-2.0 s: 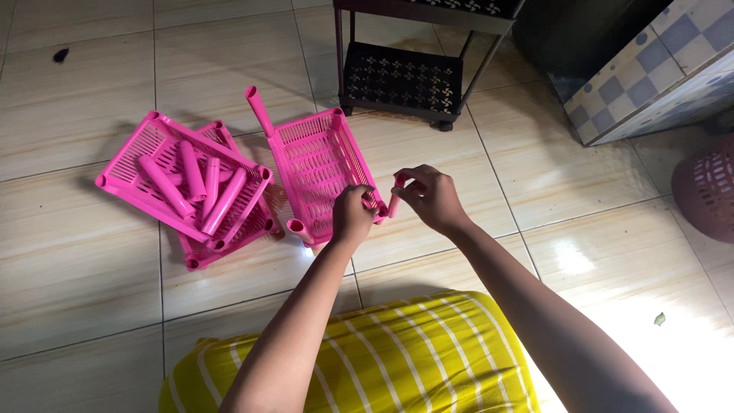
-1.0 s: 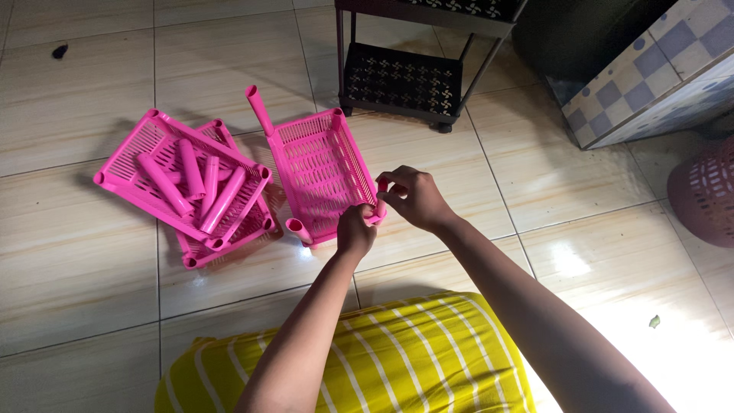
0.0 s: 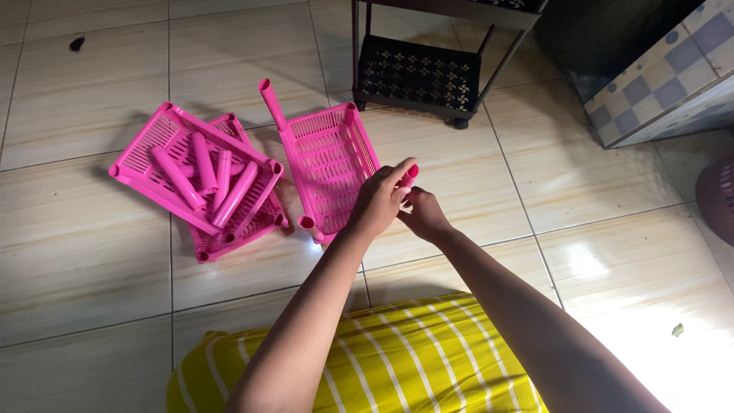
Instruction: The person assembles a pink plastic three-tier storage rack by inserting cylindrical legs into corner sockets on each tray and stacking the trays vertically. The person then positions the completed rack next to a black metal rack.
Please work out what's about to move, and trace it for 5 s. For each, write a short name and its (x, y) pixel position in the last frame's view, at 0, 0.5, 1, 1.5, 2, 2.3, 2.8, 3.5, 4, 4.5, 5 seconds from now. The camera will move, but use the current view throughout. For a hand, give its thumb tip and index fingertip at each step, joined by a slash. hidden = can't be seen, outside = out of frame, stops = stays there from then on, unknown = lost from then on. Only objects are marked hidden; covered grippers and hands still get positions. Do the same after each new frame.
pink cylindrical leg: (406, 180) (400, 187) (398, 193) (392, 200) (390, 200) (393, 197) (390, 208) stops
left hand: (406, 189)/(414, 158) (400, 199)/(407, 167) (397, 203)/(404, 173) (406, 199)/(400, 183) (402, 202)/(396, 196) (401, 201)/(397, 191) (401, 208)/(396, 204) (401, 205)/(396, 198) (403, 206)/(396, 203) (393, 208)/(393, 204) (253, 173)/(246, 164)
right hand: (394, 213)/(397, 199) (394, 210)/(395, 198) (392, 216)/(394, 202) (396, 183)/(400, 157) (394, 189)/(398, 173) (389, 159)/(403, 147) (378, 152)/(393, 157) (380, 124)/(393, 113) (371, 138)/(380, 122) (374, 142)/(382, 131) (377, 155)/(384, 149)

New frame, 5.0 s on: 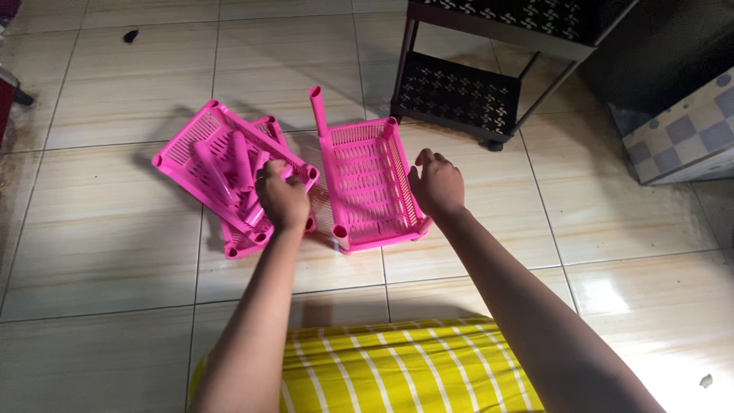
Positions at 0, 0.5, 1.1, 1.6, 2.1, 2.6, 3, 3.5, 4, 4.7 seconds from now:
pink slotted tray with legs: (370, 184) (370, 184) (370, 184) (375, 189) (383, 199) (380, 210) (385, 227) (394, 233) (414, 231) (427, 226)
pink slotted tray with loose tubes: (233, 171) (233, 171) (233, 171) (233, 171) (233, 171) (233, 171) (233, 171) (242, 171) (254, 171) (290, 176)
pink cylindrical leg: (425, 226) (425, 226) (425, 226) (438, 222) (392, 258) (359, 272) (335, 273) (342, 274) (342, 274) (364, 255)
pink cylindrical leg: (265, 202) (281, 188) (390, 125) (507, 167) (524, 191) (484, 217) (457, 217) (399, 255) (415, 266) (406, 264)
left hand: (290, 176)/(284, 166) (273, 211)/(265, 206) (374, 160)/(372, 158) (451, 230)/(442, 226) (394, 273)/(403, 274) (370, 276)/(367, 266) (351, 288)/(352, 268) (294, 238)/(296, 231) (323, 240)/(323, 243) (357, 272)/(349, 236)
right hand: (413, 169)/(420, 164) (414, 166)/(420, 163) (415, 150)/(413, 152) (502, 163)/(495, 165) (520, 185)/(515, 185) (479, 219)/(476, 214) (453, 219)/(450, 212) (401, 273)/(404, 251) (418, 279)/(421, 268) (409, 270)/(410, 264)

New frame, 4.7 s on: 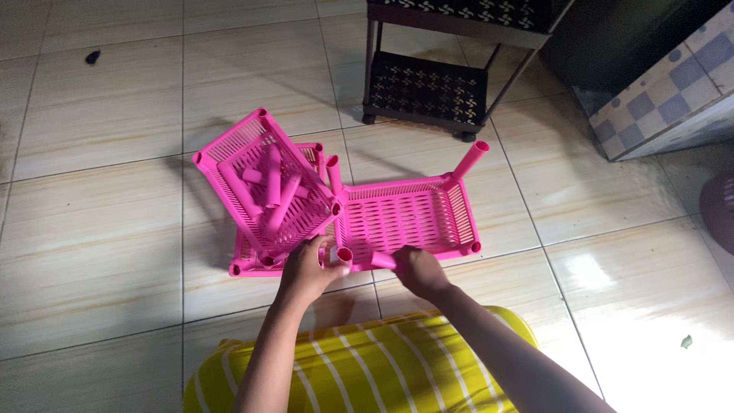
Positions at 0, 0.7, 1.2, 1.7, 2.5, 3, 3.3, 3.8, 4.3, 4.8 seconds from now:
pink cylindrical leg: (389, 262) (511, 219) (490, 243) (491, 241) (496, 236) (502, 240) (493, 242) (494, 241) (492, 246) (509, 244)
left hand: (340, 274)/(330, 239) (374, 249)/(358, 224) (464, 259)/(465, 240) (454, 240)/(469, 220) (508, 239)/(502, 228) (429, 261)/(430, 247) (417, 263)/(422, 258) (418, 260)/(420, 252) (433, 266)/(434, 249) (435, 270)/(434, 256)
right hand: (392, 267)/(393, 261) (487, 219)/(489, 212) (476, 248)/(482, 241) (478, 247)/(482, 241) (478, 243)/(481, 240) (478, 247)/(484, 240) (473, 248)/(482, 239) (474, 247)/(479, 240) (474, 250)/(481, 239) (493, 247)/(501, 235)

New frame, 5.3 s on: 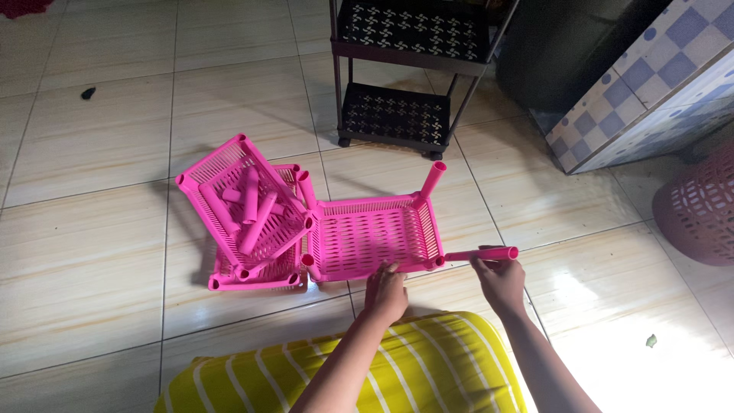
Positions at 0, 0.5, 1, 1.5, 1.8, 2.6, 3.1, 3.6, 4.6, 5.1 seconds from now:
pink slotted tray with legs: (372, 237) (374, 236) (371, 239) (370, 253) stops
pink slotted tray with brown ring stain: (258, 247) (258, 247) (258, 247) (258, 247) (258, 247) (258, 247) (281, 240) (285, 235) (334, 155) (394, 211)
pink slotted tray with loose tubes: (245, 206) (245, 206) (245, 206) (245, 206) (245, 206) (245, 206) (263, 209) (206, 188) (248, 241) (261, 246)
pink cylindrical leg: (482, 254) (462, 253) (450, 254) (456, 249) (454, 249) (451, 266) stops
left hand: (402, 287)/(404, 276) (389, 292)/(395, 278) (425, 264)/(424, 247) (463, 255)/(462, 253) (462, 254)/(461, 251) (331, 203)/(331, 182) (259, 259)/(248, 267) (212, 256)/(202, 261) (233, 298)/(217, 301) (267, 198)/(295, 217)
right hand: (473, 257)/(481, 251) (457, 260)/(463, 249) (450, 266)/(454, 238) (461, 215)/(469, 209) (460, 218)/(461, 213) (455, 198)/(463, 194) (287, 277)/(279, 268) (309, 297)/(299, 280) (403, 200)/(392, 196) (471, 201)/(460, 203)

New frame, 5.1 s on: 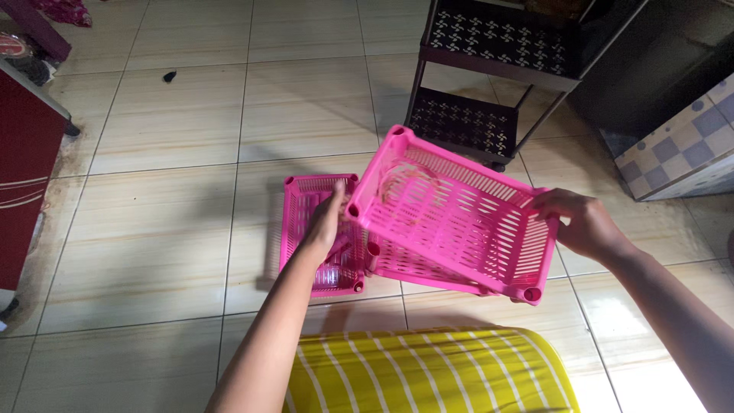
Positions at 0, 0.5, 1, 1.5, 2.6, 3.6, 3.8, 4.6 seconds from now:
pink slotted tray with brown ring stain: (451, 215) (455, 195) (462, 208) (456, 212) (455, 214) (447, 208) (448, 210) (443, 212)
pink cylindrical leg: (518, 278) (518, 278) (518, 278) (518, 278) (511, 283) (511, 275) (508, 276) (502, 277)
left hand: (336, 189)/(356, 211) (374, 208)/(371, 223) (350, 206)/(366, 215) (355, 230)/(375, 248) (365, 236)/(373, 244) (362, 231)/(369, 242) stops
right hand: (546, 215)/(534, 215) (517, 208)/(516, 179) (444, 254)/(431, 243) (436, 256)/(428, 249) (561, 251)/(538, 255) (538, 249)/(510, 245) (537, 252)/(510, 248) (532, 257)/(507, 262)

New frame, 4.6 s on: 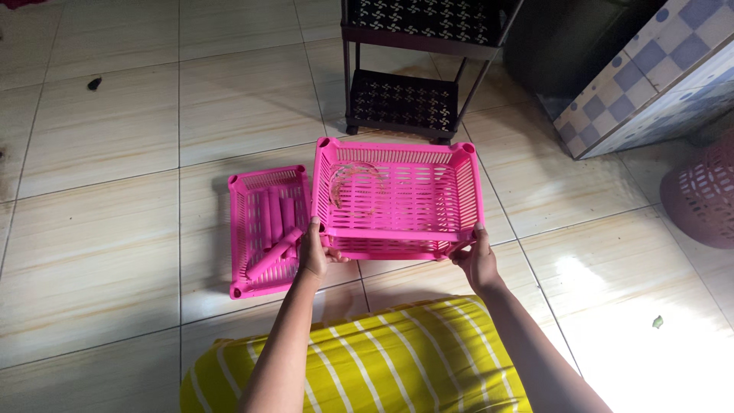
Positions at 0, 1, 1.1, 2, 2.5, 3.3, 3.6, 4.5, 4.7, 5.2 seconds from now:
pink slotted tray with legs: (387, 245) (394, 222) (388, 220) (368, 218) (369, 219) (381, 244) (378, 240) (382, 242) (385, 244) (388, 269)
pink slotted tray with brown ring stain: (397, 192) (394, 176) (391, 174) (371, 165) (373, 163) (382, 204) (381, 201) (379, 193) (383, 193) (384, 189)
pink cylindrical leg: (455, 247) hidden hidden hidden hidden hidden hidden hidden hidden (461, 227)
left hand: (313, 220)/(325, 226) (375, 219)/(354, 204) (363, 218)/(349, 203) (403, 225)/(400, 225) (400, 226)/(399, 223) (338, 193)/(327, 174) (417, 237)/(427, 221) (395, 257)/(385, 264) (337, 270)/(301, 270) (289, 192)/(316, 212)
right hand: (481, 224)/(460, 232) (475, 230)/(471, 222) (481, 221)/(470, 212) (419, 218)/(400, 229) (422, 221)/(409, 222) (486, 208)/(462, 206) (479, 192)/(445, 194) (462, 221)/(445, 212) (447, 238)/(446, 222) (459, 209)/(445, 208)

